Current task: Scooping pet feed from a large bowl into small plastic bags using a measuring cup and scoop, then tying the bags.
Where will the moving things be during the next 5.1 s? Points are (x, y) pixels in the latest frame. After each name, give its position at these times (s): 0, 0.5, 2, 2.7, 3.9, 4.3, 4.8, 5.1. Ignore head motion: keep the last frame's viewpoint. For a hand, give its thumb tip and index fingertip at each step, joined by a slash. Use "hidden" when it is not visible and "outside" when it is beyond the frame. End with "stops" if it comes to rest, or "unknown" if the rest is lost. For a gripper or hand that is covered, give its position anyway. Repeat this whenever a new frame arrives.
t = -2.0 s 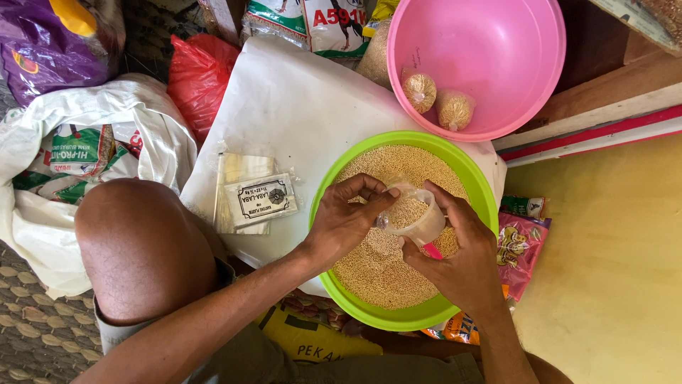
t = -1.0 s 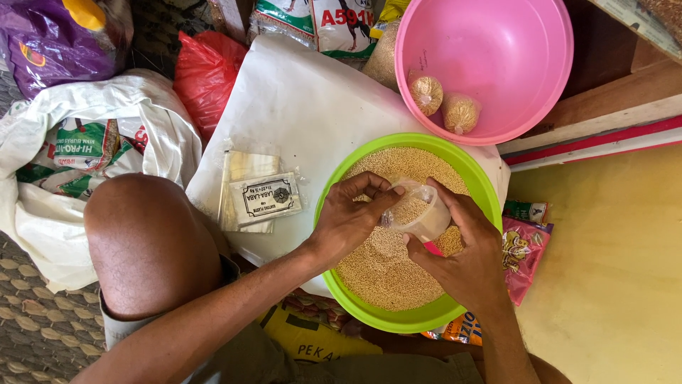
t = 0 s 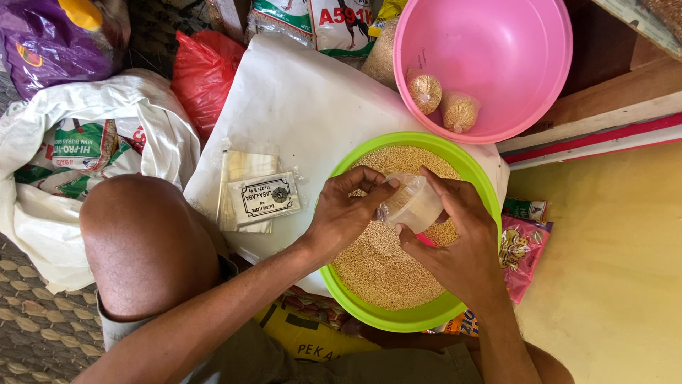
clear plastic measuring cup: (416, 205) (412, 200) (408, 253) (392, 255) (396, 249) stops
small open clear plastic bag: (389, 196) (387, 191) (385, 180) stops
pink plastic scoop: (426, 240) (426, 240) (426, 240) (454, 237) (447, 230) (469, 231) (471, 250) (456, 227)
left hand: (395, 187)/(392, 188) (392, 183)/(391, 182) (413, 287)/(402, 227) (405, 282)/(397, 237) (396, 279)/(401, 230) stops
right hand: (403, 230)/(424, 171) (399, 224)/(420, 164) (406, 278)/(417, 238) (459, 253)/(461, 254) (449, 248)/(448, 239) (485, 258)/(483, 248) (476, 271)/(473, 247) (462, 245)/(460, 235)

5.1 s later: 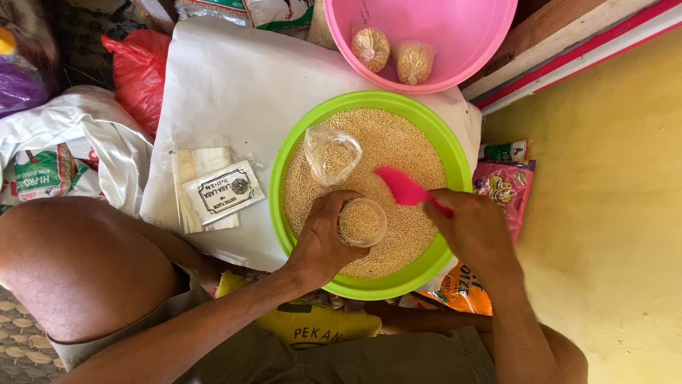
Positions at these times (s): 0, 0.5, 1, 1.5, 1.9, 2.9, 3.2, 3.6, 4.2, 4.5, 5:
pink plastic scoop: (408, 189) (422, 188) (430, 181) (418, 182) (411, 203) (417, 183) (415, 197) (410, 210) (406, 182) (421, 189) (416, 212)
right hand: (429, 208)/(427, 197) (453, 209)/(452, 204) (451, 199)/(450, 188) (444, 202)/(445, 202) (444, 226)/(443, 207) (441, 204)/(443, 201) (446, 223)/(445, 206) (443, 234)/(437, 210) (430, 200)/(430, 198) (451, 216)/(450, 205) (445, 242)/(444, 213)

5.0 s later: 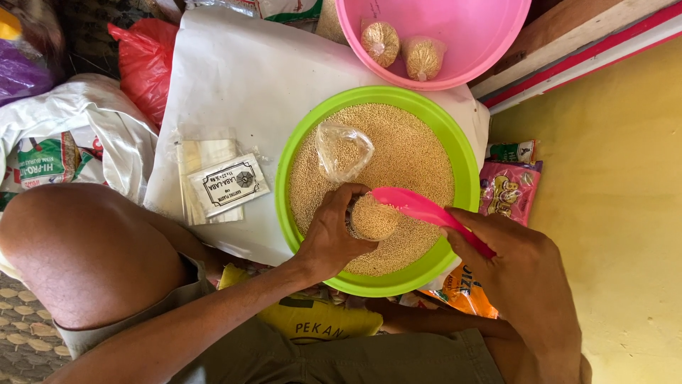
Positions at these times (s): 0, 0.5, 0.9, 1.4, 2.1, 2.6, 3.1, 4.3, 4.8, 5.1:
clear plastic measuring cup: (374, 219) (374, 218) (371, 228) (367, 224) (375, 222) (373, 224) (368, 226) (375, 222) (374, 226) (376, 232)
pink plastic scoop: (424, 210) (429, 210) (400, 217) (412, 223) (432, 204) (419, 212) (413, 218) (417, 204) (388, 188) (388, 188)
left hand: (375, 247)/(370, 194) (374, 248)/(367, 194) (375, 250)/(357, 174) (374, 252)/(377, 197) (375, 252)/(376, 198) (373, 255)/(372, 181) (376, 252)/(379, 197) (380, 248)/(380, 194) (376, 259)/(379, 195) (366, 267)/(374, 187)
right hand: (452, 241)/(452, 212) (459, 237)/(460, 216) (432, 246)/(432, 221) (446, 252)/(442, 234) (461, 236)/(462, 220) (451, 244)/(449, 226) (444, 250)/(441, 231) (425, 225)/(429, 217) (377, 262)/(375, 193) (385, 265)/(374, 199)

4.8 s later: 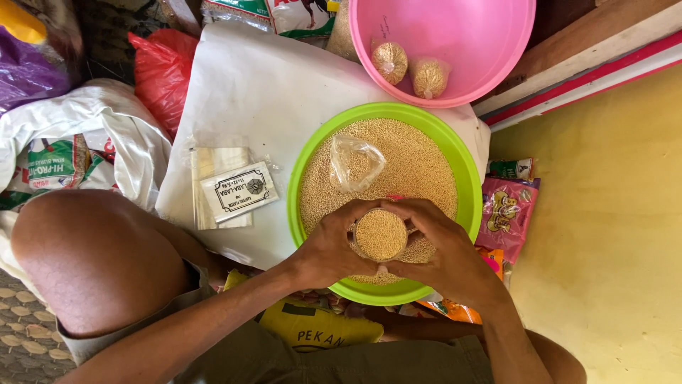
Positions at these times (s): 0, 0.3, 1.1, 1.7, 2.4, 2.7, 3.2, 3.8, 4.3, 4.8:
clear plastic measuring cup: (379, 235) (381, 241) (378, 189) (380, 185) stops
left hand: (381, 267)/(383, 205) (371, 275)/(379, 197) (349, 163)/(357, 152) (360, 172)/(361, 160) (354, 165)/(357, 154) (354, 166)/(355, 155) (356, 165)/(355, 157) stops
right hand: (382, 270)/(381, 203) (389, 273)/(380, 208) (372, 222)/(384, 165) (375, 217)/(385, 160) (372, 213)/(384, 154) (371, 215)/(383, 154) (372, 213)/(385, 153) (372, 211)/(382, 149) (373, 213)/(383, 148) (367, 214)/(380, 149)

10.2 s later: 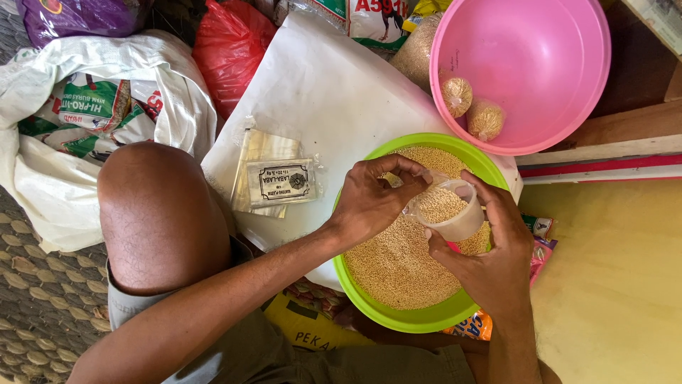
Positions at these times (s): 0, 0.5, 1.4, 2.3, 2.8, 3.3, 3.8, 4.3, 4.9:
clear plastic measuring cup: (453, 209) (454, 208) (454, 205) (445, 201) (490, 205) (489, 206) (486, 205) (482, 208) (418, 246)
small open clear plastic bag: (423, 191) (422, 192) (422, 192) (419, 191) (426, 192) (417, 187) (405, 181) stops
left hand: (426, 188)/(427, 183) (425, 188)/(426, 183) (422, 189)/(424, 182) (419, 188)/(423, 179) (424, 187)/(421, 181) (409, 173)/(412, 167) (391, 161)/(391, 155) (424, 174)/(402, 144) (428, 284)/(422, 238)
right hand: (435, 238)/(464, 175) (433, 234)/(468, 169) (438, 234)/(465, 171) (434, 227)/(454, 164) (467, 229)/(517, 173) (470, 231)/(512, 179) (466, 232)/(504, 180) (465, 239)/(503, 184) (430, 305)/(440, 224)

